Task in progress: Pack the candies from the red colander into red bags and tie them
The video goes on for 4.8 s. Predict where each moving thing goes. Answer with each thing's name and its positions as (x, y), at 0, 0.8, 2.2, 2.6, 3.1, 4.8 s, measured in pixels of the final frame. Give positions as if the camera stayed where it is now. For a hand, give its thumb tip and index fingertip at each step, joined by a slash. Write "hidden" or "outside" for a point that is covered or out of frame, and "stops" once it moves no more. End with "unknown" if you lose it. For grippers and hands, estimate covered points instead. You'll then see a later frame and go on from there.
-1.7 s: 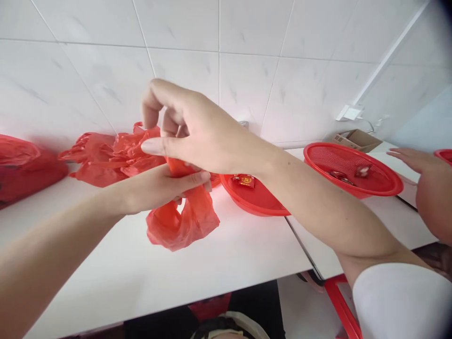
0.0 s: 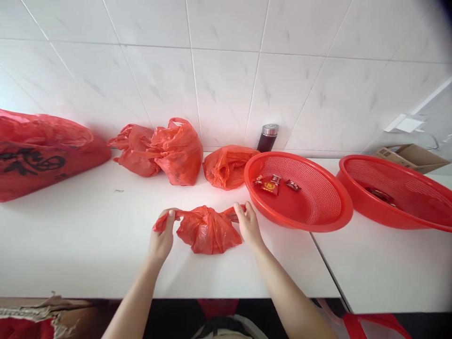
red plastic bag: (208, 231) (212, 228) (214, 235) (195, 245) (200, 240) (57, 203)
left hand: (173, 211)/(181, 217) (195, 206)/(195, 211) (198, 212)/(201, 217) (175, 207)/(178, 216) (166, 199)/(163, 194) (222, 200)/(220, 178)
right hand: (233, 206)/(239, 214) (227, 210)/(230, 210) (228, 225)/(228, 221) (224, 245)/(227, 260) (244, 230)/(241, 239) (230, 203)/(224, 204)

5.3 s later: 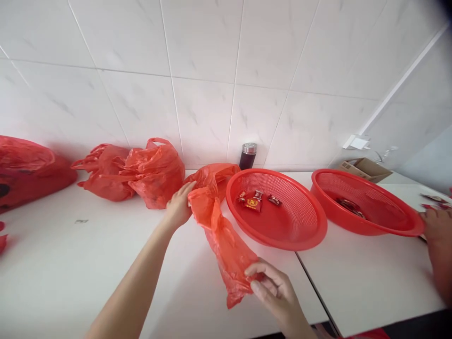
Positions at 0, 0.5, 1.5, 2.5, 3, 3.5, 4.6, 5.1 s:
red plastic bag: (226, 247) (188, 268) (204, 292) (211, 287) (216, 284) (214, 287) (216, 287) (219, 289)
handful of red candy packets: (254, 202) (254, 202) (254, 202) (252, 198) (249, 201) (227, 270) (220, 279) (220, 279)
left hand: (196, 200)/(194, 185) (184, 310)/(179, 301) (171, 289)/(176, 264) (178, 270)/(183, 265) (185, 269)/(190, 262) (195, 269)/(199, 256) (167, 281)/(162, 260) unknown
right hand: (252, 278)/(246, 278) (186, 336)/(185, 277) (240, 249)/(239, 239) (249, 206)/(250, 187) (247, 206)/(247, 201) (222, 284)/(211, 268) (244, 203)/(240, 188) (250, 193)/(247, 189)

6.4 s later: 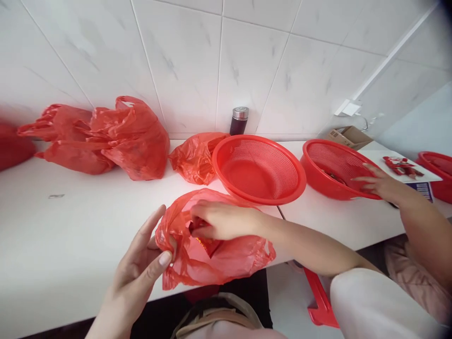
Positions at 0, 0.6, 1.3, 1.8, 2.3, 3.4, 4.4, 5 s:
red plastic bag: (212, 243) (205, 241) (193, 221) (170, 206) (165, 233) (187, 227) (177, 221) (185, 212)
small red wrapped candy: (194, 225) (182, 226) hidden hidden hidden hidden hidden hidden
dark red wrapped candy: (216, 204) (176, 238) hidden hidden hidden hidden hidden hidden
left hand: (171, 244)/(160, 211) (139, 274)/(142, 250) (108, 176)/(111, 182) (39, 146)/(93, 153) (174, 178)/(152, 199) (155, 192)/(172, 183) (147, 206)/(157, 205) unknown
right hand: (197, 240)/(199, 233) (259, 266)/(242, 243) (269, 132)/(259, 131) (247, 139)/(241, 132) (140, 157)/(97, 139) (173, 187)/(166, 184) (193, 195)/(191, 197) (204, 198)/(199, 197)

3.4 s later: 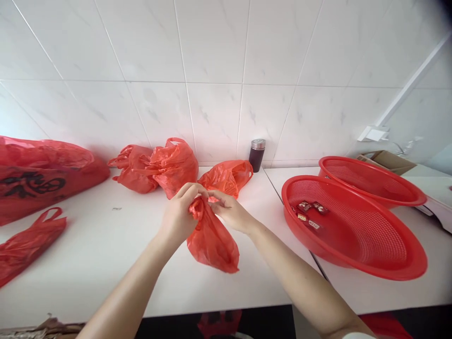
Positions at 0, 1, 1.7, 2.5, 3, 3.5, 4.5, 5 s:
red plastic bag: (212, 240) (201, 237) (208, 231) (208, 231) (209, 236) (209, 238) (210, 233) (156, 230)
left hand: (193, 206)/(206, 200) (182, 219)/(188, 220) unknown
right hand: (207, 203)/(201, 200) (217, 213)/(215, 215) (226, 218)/(222, 217) (220, 213)/(222, 209) (218, 219)/(217, 216) (216, 219)/(222, 217) (247, 198)/(246, 204) (233, 207)/(235, 210)

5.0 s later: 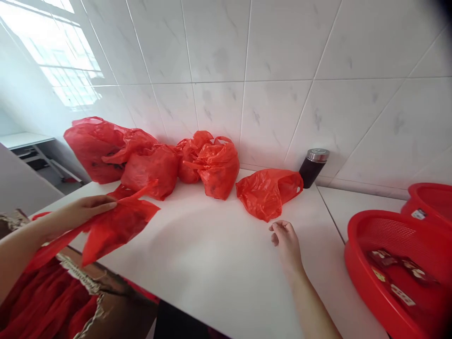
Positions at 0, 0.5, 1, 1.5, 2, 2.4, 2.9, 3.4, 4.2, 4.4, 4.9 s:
red plastic bag: (183, 225) (132, 210) stops
bunch of empty red bags: (201, 140) (201, 140) (197, 131) (196, 126) (224, 100) (281, 194) (297, 197) (297, 197) (297, 197) (297, 197) (314, 192)
large filled red bag: (150, 169) (150, 169) (150, 169) (150, 169) (150, 169) (150, 169) (150, 169) (174, 161) (183, 160) stops
right hand: (274, 224)/(275, 228) (259, 226)/(261, 229) (259, 223)/(259, 229) (259, 226)/(259, 231) (259, 227)/(259, 230) (262, 228)/(261, 228) (259, 228)/(260, 231) (258, 226)/(259, 231) (262, 243)/(257, 242) (298, 285)/(288, 280) (320, 294)/(311, 289)

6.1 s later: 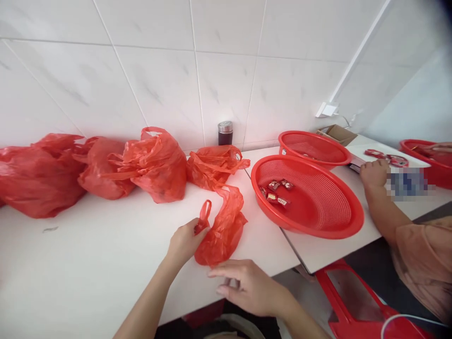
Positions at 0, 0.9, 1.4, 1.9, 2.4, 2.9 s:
red plastic bag: (221, 231) (173, 253) (193, 238) (203, 236) (200, 238) (230, 263)
left hand: (208, 226)/(204, 229) (159, 246)/(167, 238) (133, 246)/(145, 249) (178, 246)/(181, 232) (171, 245)/(183, 243) (172, 246)/(188, 240)
right hand: (222, 290)/(209, 277) (188, 258)/(190, 260) (200, 229)/(194, 234) unknown

